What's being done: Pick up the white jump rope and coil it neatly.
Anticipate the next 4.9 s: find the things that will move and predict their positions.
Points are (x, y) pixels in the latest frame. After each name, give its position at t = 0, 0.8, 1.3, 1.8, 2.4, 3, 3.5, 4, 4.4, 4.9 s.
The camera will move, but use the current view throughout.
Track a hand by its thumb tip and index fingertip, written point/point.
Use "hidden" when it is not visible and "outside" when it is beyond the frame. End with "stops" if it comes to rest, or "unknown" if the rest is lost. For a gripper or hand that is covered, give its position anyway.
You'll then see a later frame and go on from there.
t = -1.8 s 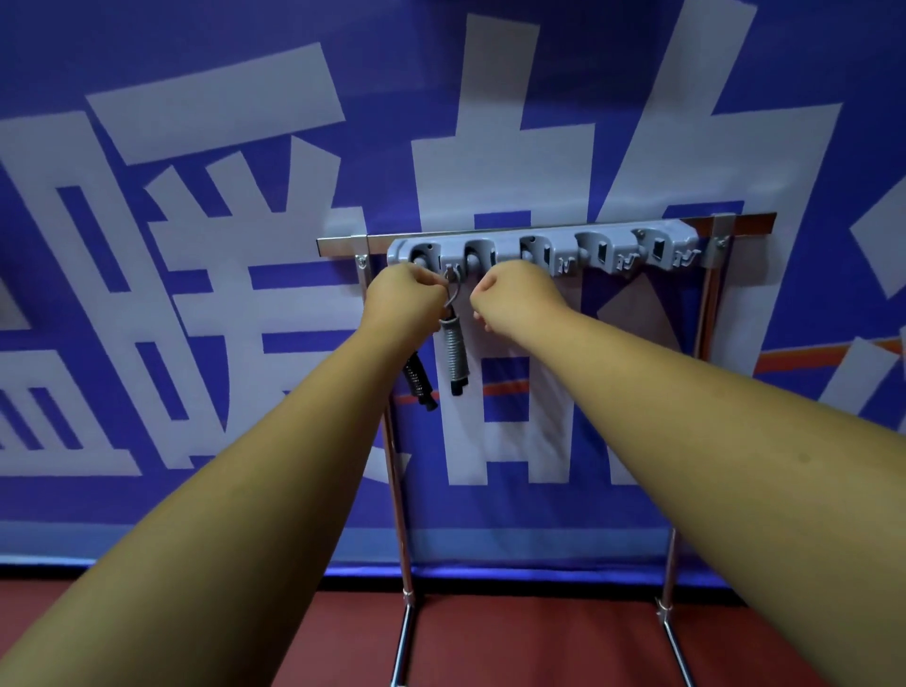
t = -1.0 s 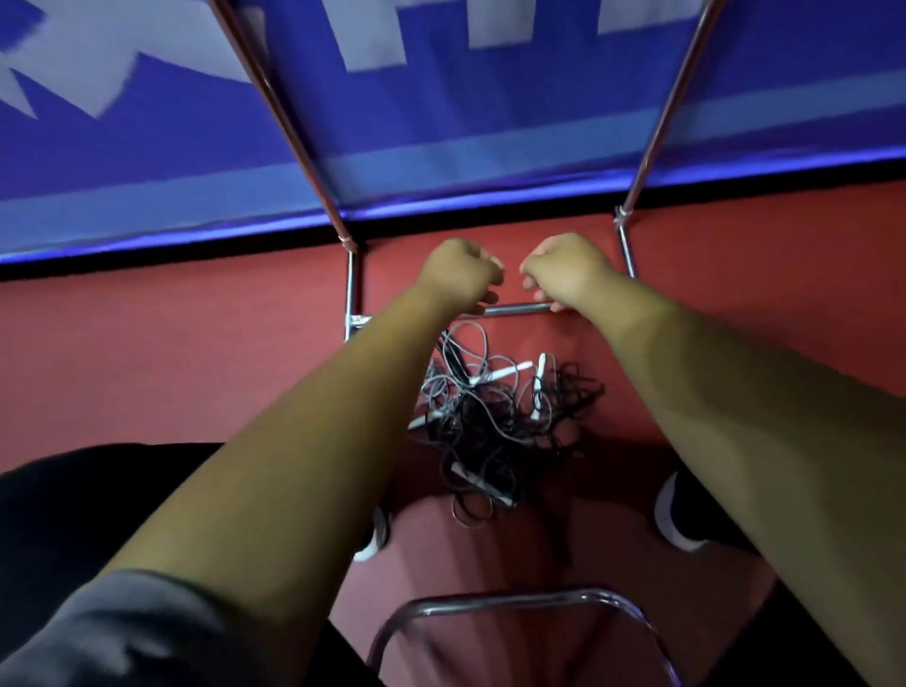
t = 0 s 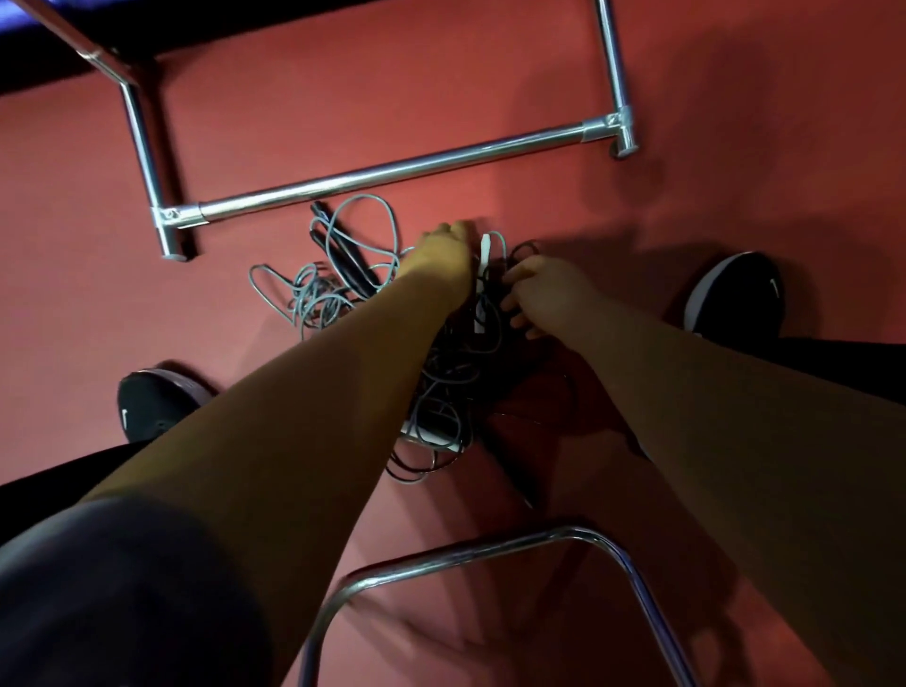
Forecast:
white-handled jump rope with gray cord: (389, 278) (411, 147) hidden hidden hidden hidden hidden hidden hidden hidden
left hand: (465, 267)/(458, 238) (411, 95)/(405, 150) unknown
right hand: (519, 290)/(500, 291) (400, 192)/(410, 199) unknown

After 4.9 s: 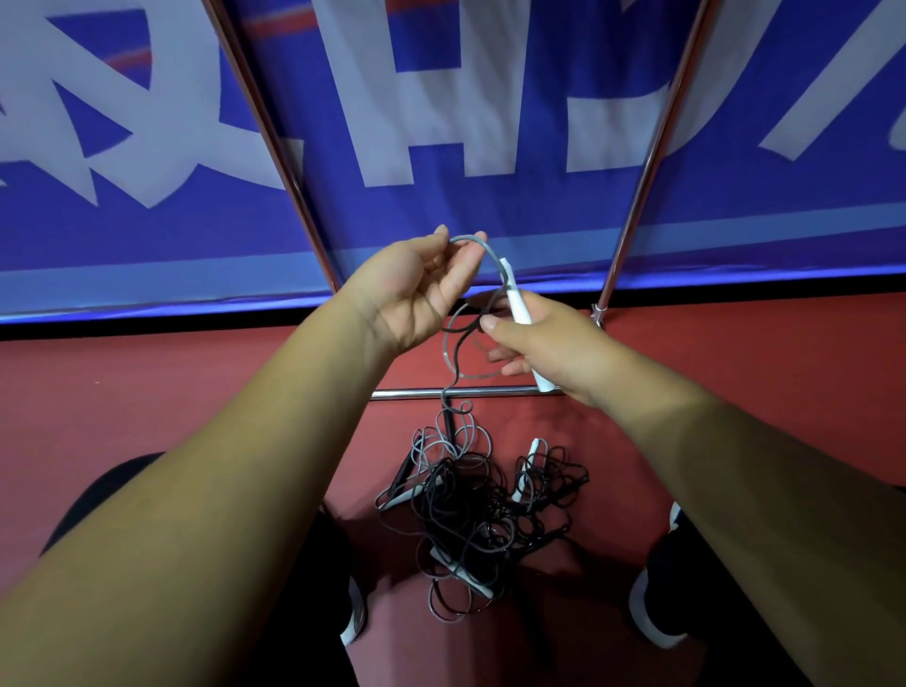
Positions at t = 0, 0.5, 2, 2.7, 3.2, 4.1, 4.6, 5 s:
white-handled jump rope with gray cord: (524, 320) (574, 285) (591, 286) (568, 287) (547, 339) (578, 308) (536, 329) (578, 283)
left hand: (453, 232)/(468, 239) (473, 323)/(507, 327) (492, 300)/(509, 309) (476, 354)/(493, 364) (470, 248)/(488, 260) (493, 315)/(513, 331) (425, 270)/(454, 272) (473, 374)/(487, 389)
right hand: (481, 321)/(480, 309) (531, 264)/(521, 266) (553, 268)/(532, 278) (523, 275)/(509, 276) (511, 348)/(486, 342) (536, 307)/(518, 302) (495, 325)/(491, 336) (542, 255)/(528, 267)

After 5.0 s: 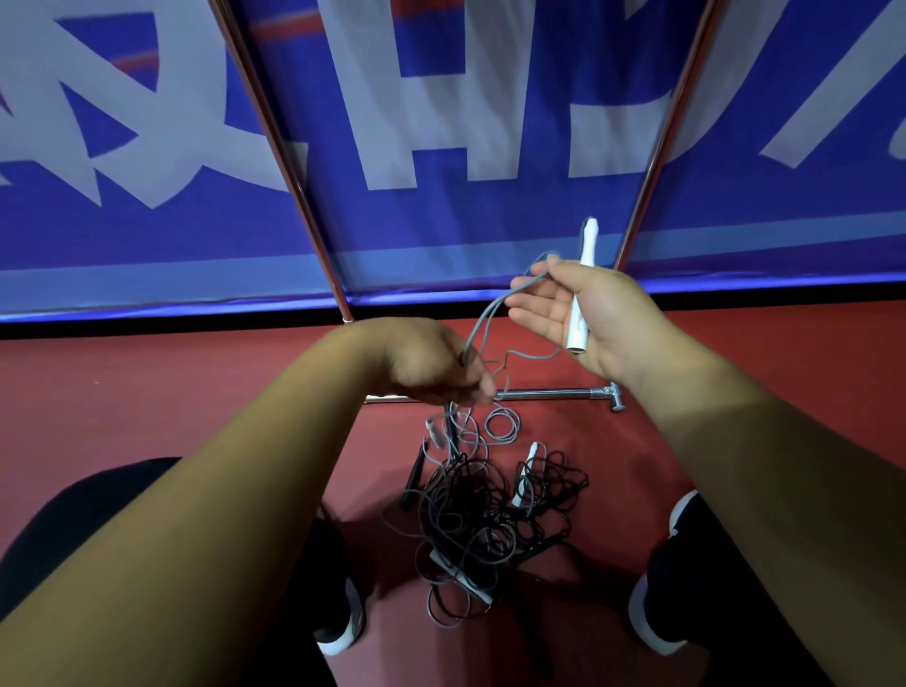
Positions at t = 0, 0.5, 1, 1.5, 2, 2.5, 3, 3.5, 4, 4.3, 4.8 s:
white-handled jump rope with gray cord: (580, 288) (535, 360) (524, 338) (522, 350) (498, 313) (515, 286) (516, 279) (525, 271) (555, 247) (509, 314) (501, 422)
left hand: (475, 377)/(489, 393) (431, 265)/(443, 261) (432, 307)/(433, 289) (474, 301)/(495, 297) (441, 275)/(461, 277) (462, 274)/(471, 270) (492, 267)/(483, 259) (463, 258)/(457, 267) (496, 380)/(508, 381) (467, 347)/(473, 342) (501, 373)/(515, 363)
right hand: (545, 259)/(530, 271) (496, 330)/(481, 365) (490, 321)/(485, 345) (477, 372)/(496, 362) (497, 343)/(506, 337) (498, 322)/(506, 320) (500, 322)/(509, 320) (488, 288)/(486, 294) (515, 263)/(500, 273) (500, 366)/(489, 359) (536, 464)/(512, 462)

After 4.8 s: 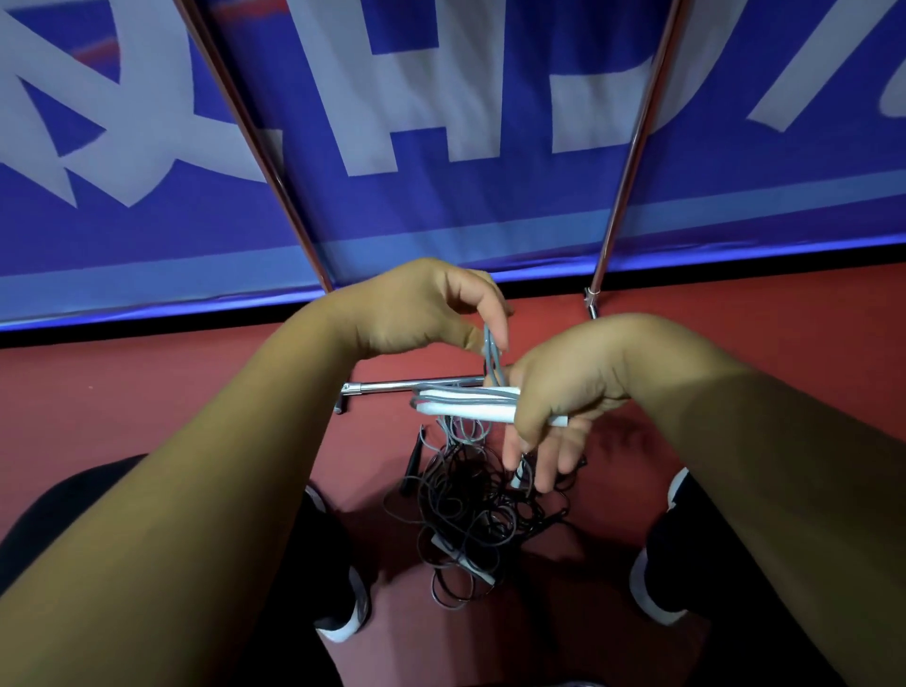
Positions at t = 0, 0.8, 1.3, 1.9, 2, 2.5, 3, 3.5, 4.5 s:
white-handled jump rope with gray cord: (488, 404) (507, 262) (524, 242) (475, 286) (465, 301) (473, 398) (511, 308) (523, 265) (480, 289)
left hand: (485, 354)/(499, 342) (482, 321)/(482, 341) (479, 344)/(497, 345) (451, 317)/(442, 315) (440, 300)/(435, 303) (484, 319)/(486, 308) (474, 355)/(469, 358) (478, 267)/(486, 313) (448, 314)/(453, 316)
right hand: (525, 444)/(503, 443) (493, 304)/(482, 272) (504, 246)/(505, 250) (475, 321)/(486, 336) (478, 340)/(478, 351) (495, 437)/(497, 432) (517, 345)/(505, 329) (510, 238)/(492, 274) (501, 325)/(496, 330)

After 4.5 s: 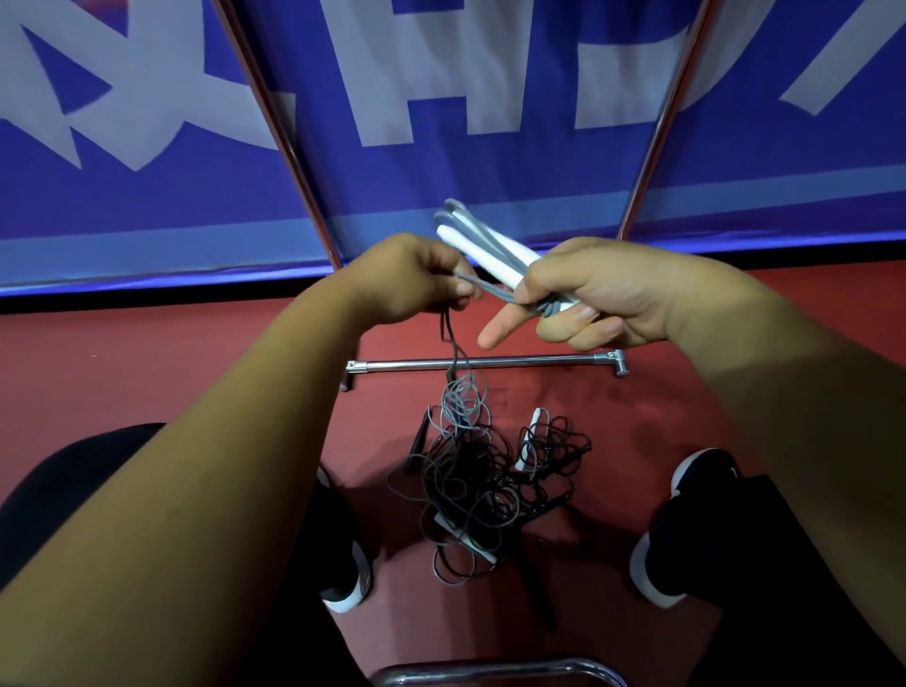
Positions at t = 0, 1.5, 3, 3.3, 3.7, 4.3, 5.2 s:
white-handled jump rope with gray cord: (503, 265) (529, 246) (490, 355) (522, 369) (522, 291) (544, 256) (530, 267)
left hand: (466, 290)/(471, 292) (508, 256)/(488, 297) (479, 313)/(492, 321) (503, 317)/(513, 319) (477, 333)/(482, 345) (497, 289)/(510, 303) (503, 305)/(502, 327)
right hand: (524, 302)/(519, 307) (521, 213)/(511, 257) (517, 395)/(505, 396) (542, 402)/(560, 405) (530, 320)/(541, 322) (524, 231)/(529, 274) (517, 262)/(509, 271)

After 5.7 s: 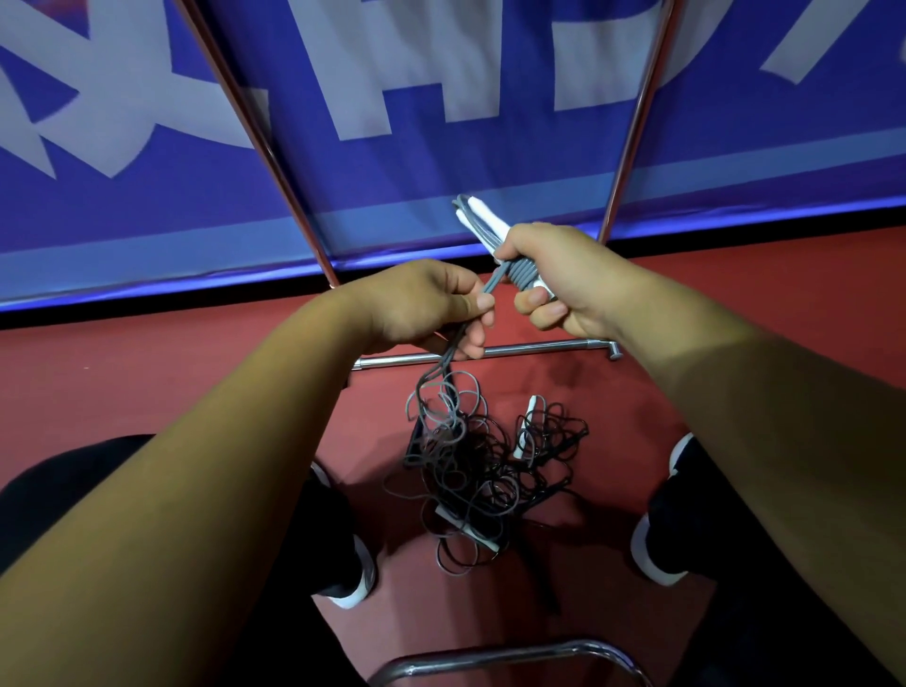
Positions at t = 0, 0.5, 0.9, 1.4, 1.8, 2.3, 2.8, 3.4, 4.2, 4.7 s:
white-handled jump rope with gray cord: (511, 252) (505, 247) (483, 269) (489, 367) (506, 284) (513, 247) (494, 258) (476, 280) (500, 330) (491, 284)
left hand: (486, 301)/(488, 322) (474, 302)/(480, 307) (470, 307)/(472, 323) (470, 299)/(484, 292) (464, 320)/(461, 324) (481, 227)/(486, 272) (472, 291)/(470, 317) (464, 309)/(479, 334) (482, 331)/(490, 320) (480, 296)/(469, 320)
right hand: (501, 255)/(511, 255) (490, 243)/(491, 258) (469, 282)/(472, 296) (497, 391)/(508, 405) (515, 314)/(526, 321) (503, 206)/(488, 261) (486, 249)/(484, 267) (467, 275)/(467, 307) (501, 350)/(517, 354) (467, 264)/(476, 293)

